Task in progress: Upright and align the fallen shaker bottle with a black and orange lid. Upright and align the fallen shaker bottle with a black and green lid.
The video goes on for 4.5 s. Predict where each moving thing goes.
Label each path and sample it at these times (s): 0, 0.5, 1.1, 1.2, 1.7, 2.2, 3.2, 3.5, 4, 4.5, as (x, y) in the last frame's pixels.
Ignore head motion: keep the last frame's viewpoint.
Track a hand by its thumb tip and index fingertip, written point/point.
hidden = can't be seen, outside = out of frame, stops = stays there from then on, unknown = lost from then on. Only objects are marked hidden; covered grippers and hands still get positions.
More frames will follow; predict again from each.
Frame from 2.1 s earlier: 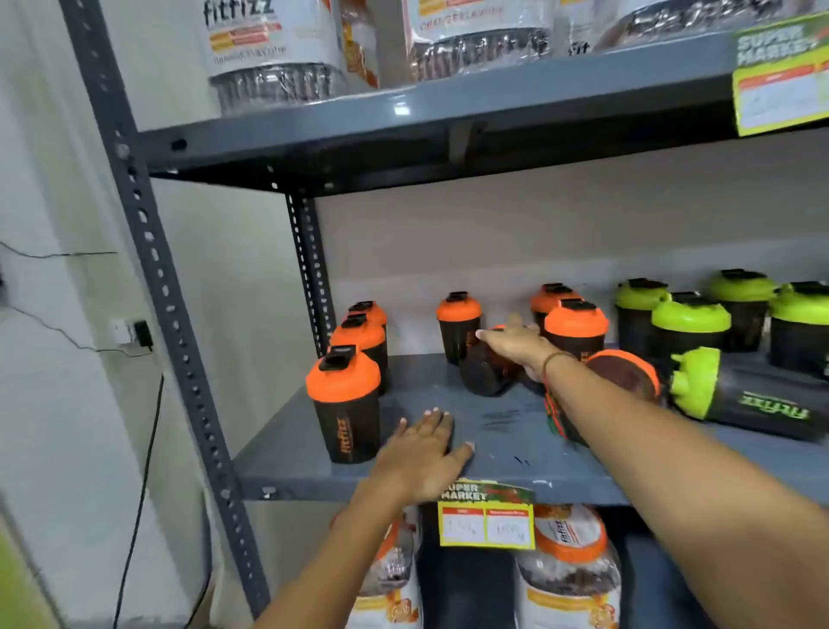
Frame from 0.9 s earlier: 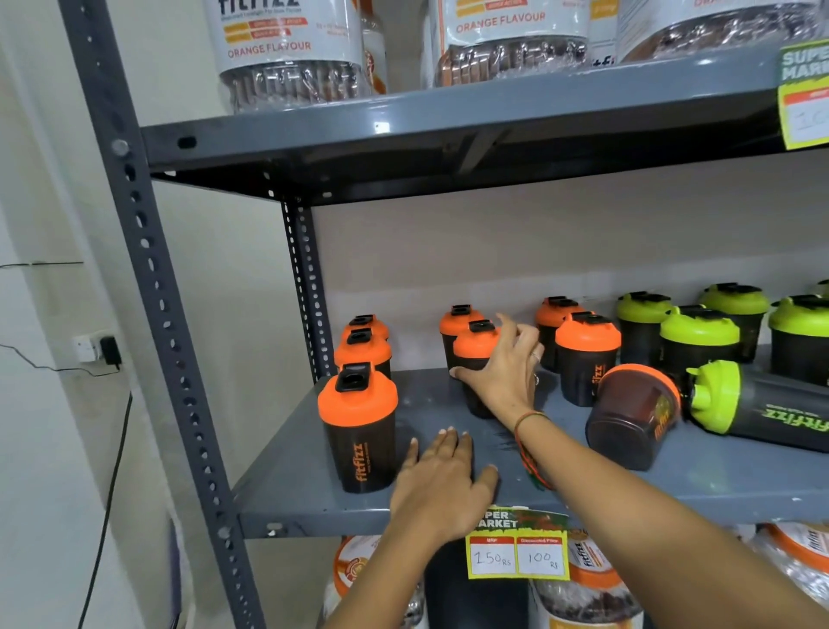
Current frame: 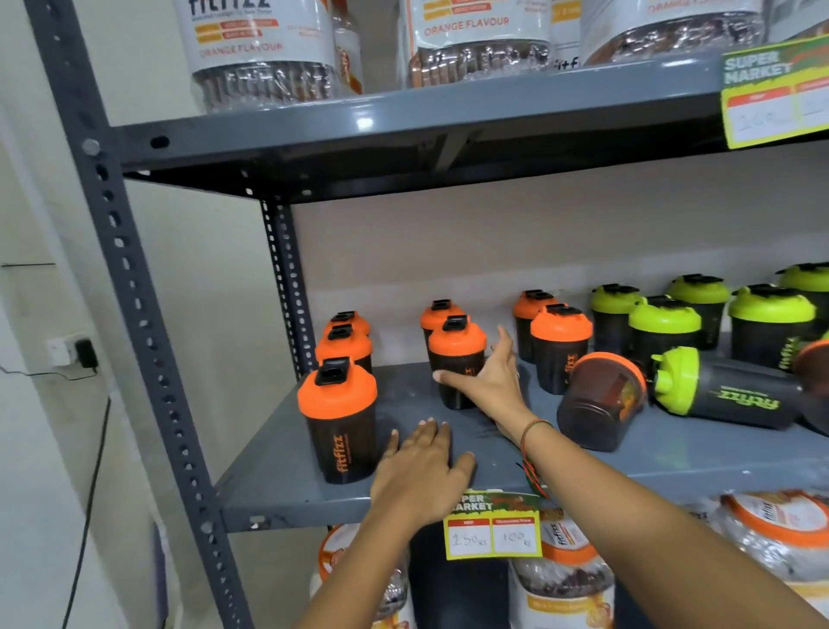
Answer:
black shaker bottle with orange lid: (601, 401) (597, 404) (569, 409) (561, 398) (490, 397) (486, 405) stops
black shaker bottle with green lid: (727, 389) (727, 389) (727, 389) (727, 389) (727, 389) (727, 389) (709, 360) (704, 378) (697, 382) (697, 382)
left hand: (469, 451)/(446, 417) (469, 450)/(448, 420) (471, 454)/(448, 423) (471, 454)/(450, 423) (459, 460)/(439, 425) (448, 455)/(440, 428) (444, 441)/(434, 433) (442, 440)/(431, 418) stops
right hand: (436, 374)/(498, 328) (589, 372)/(638, 364) (534, 393)/(585, 370) (527, 383)/(583, 350) (461, 424)/(510, 361) (522, 389)/(583, 347) (687, 357)/(711, 320) (689, 377)/(723, 345) outside (779, 364)/(816, 347)

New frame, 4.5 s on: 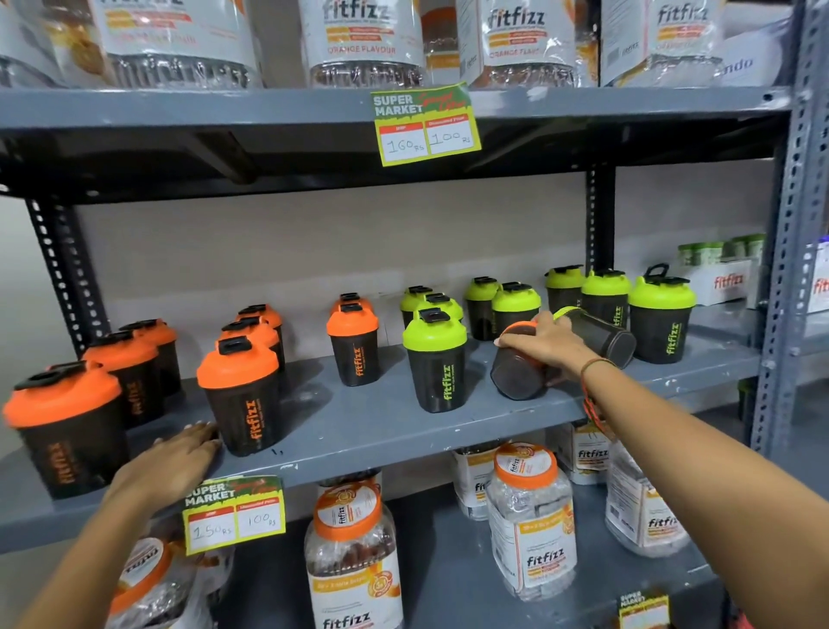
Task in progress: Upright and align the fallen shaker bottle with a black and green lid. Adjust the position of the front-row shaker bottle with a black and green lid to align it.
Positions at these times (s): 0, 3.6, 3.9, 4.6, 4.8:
black shaker bottle with orange lid: (523, 362) (344, 380) stops
black shaker bottle with green lid: (597, 336) (547, 340) stops
right hand: (493, 341)/(531, 327) (515, 347)/(573, 324) (523, 345)/(588, 306) (558, 355)/(576, 311) (558, 372)/(551, 326)

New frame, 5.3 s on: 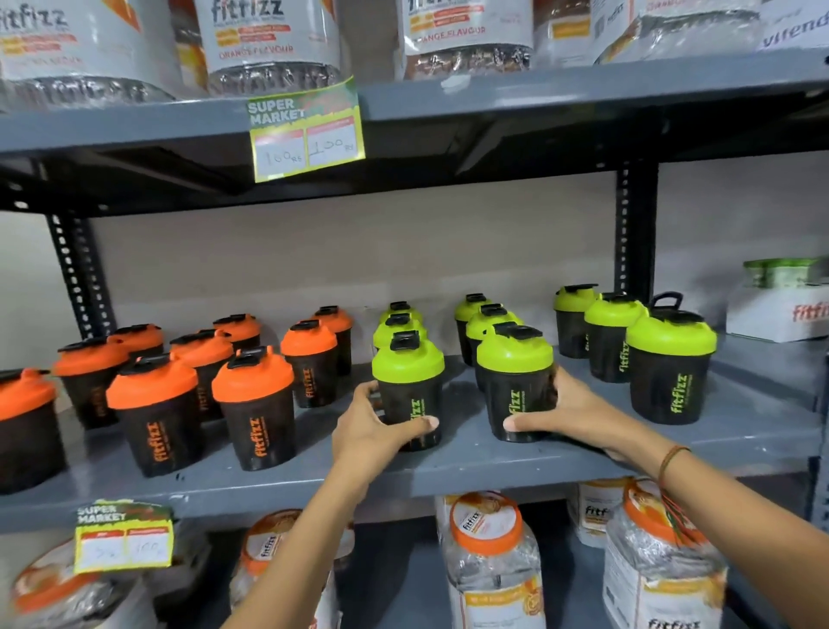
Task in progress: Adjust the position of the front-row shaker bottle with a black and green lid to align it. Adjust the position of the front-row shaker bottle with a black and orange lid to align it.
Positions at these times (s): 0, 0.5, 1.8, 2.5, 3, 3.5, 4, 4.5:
black shaker bottle with orange lid: (256, 409) (256, 409) (256, 409) (256, 409) (268, 409) (291, 410) (296, 415) (296, 415)
left hand: (438, 420)/(388, 387) (409, 384)/(377, 367) (392, 375)/(376, 352) (159, 428)/(115, 386) (149, 452)/(161, 421) (146, 457)/(155, 420) (119, 282)/(134, 264) (191, 360)/(211, 325)
right hand: (504, 428)/(513, 364) (553, 370)/(538, 344) (531, 342)/(528, 313) (245, 414)/(301, 322) (224, 451)/(269, 391) (224, 456)/(297, 383) (271, 279)/(274, 259) (288, 359)/(304, 317)

